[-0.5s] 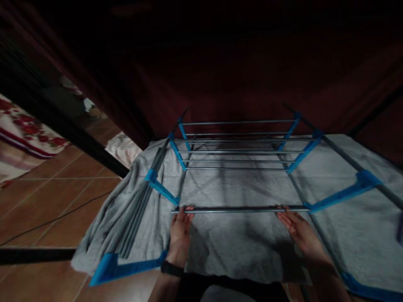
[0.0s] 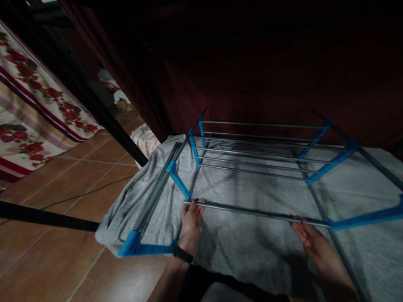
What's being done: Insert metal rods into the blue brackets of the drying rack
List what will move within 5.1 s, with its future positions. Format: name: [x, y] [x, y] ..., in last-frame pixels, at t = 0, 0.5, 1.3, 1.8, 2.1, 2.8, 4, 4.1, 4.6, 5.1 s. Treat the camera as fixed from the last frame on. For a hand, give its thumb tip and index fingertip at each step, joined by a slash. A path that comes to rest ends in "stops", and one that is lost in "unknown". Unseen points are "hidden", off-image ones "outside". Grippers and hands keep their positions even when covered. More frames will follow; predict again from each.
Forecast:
metal rod: [251, 212] [251, 212] [247, 207] [244, 206] [243, 207] [251, 209] stops

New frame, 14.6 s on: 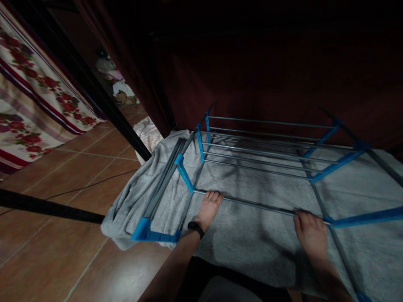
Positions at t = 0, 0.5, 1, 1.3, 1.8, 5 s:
metal rod: [257, 205] [256, 205] [255, 205] [252, 202] [247, 201] [255, 204]
left hand: [216, 201]/[226, 196] [215, 201]/[227, 197] [214, 201]/[223, 196] [212, 200]/[222, 195] [212, 198]/[221, 194] [145, 229]/[145, 230]
right hand: [296, 220]/[295, 214] [296, 220]/[295, 214] [293, 219]/[292, 210] [284, 217]/[278, 209] [288, 216]/[277, 206] [286, 218]/[278, 210]

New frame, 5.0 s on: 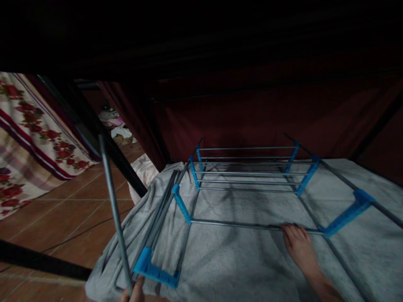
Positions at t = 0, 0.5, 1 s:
metal rod: [117, 218] [235, 258] [253, 275]
left hand: [143, 273]/[142, 275] [176, 285]/[175, 275] unknown
right hand: [286, 236]/[276, 229] [287, 238]/[284, 228] [316, 249]/[315, 245]

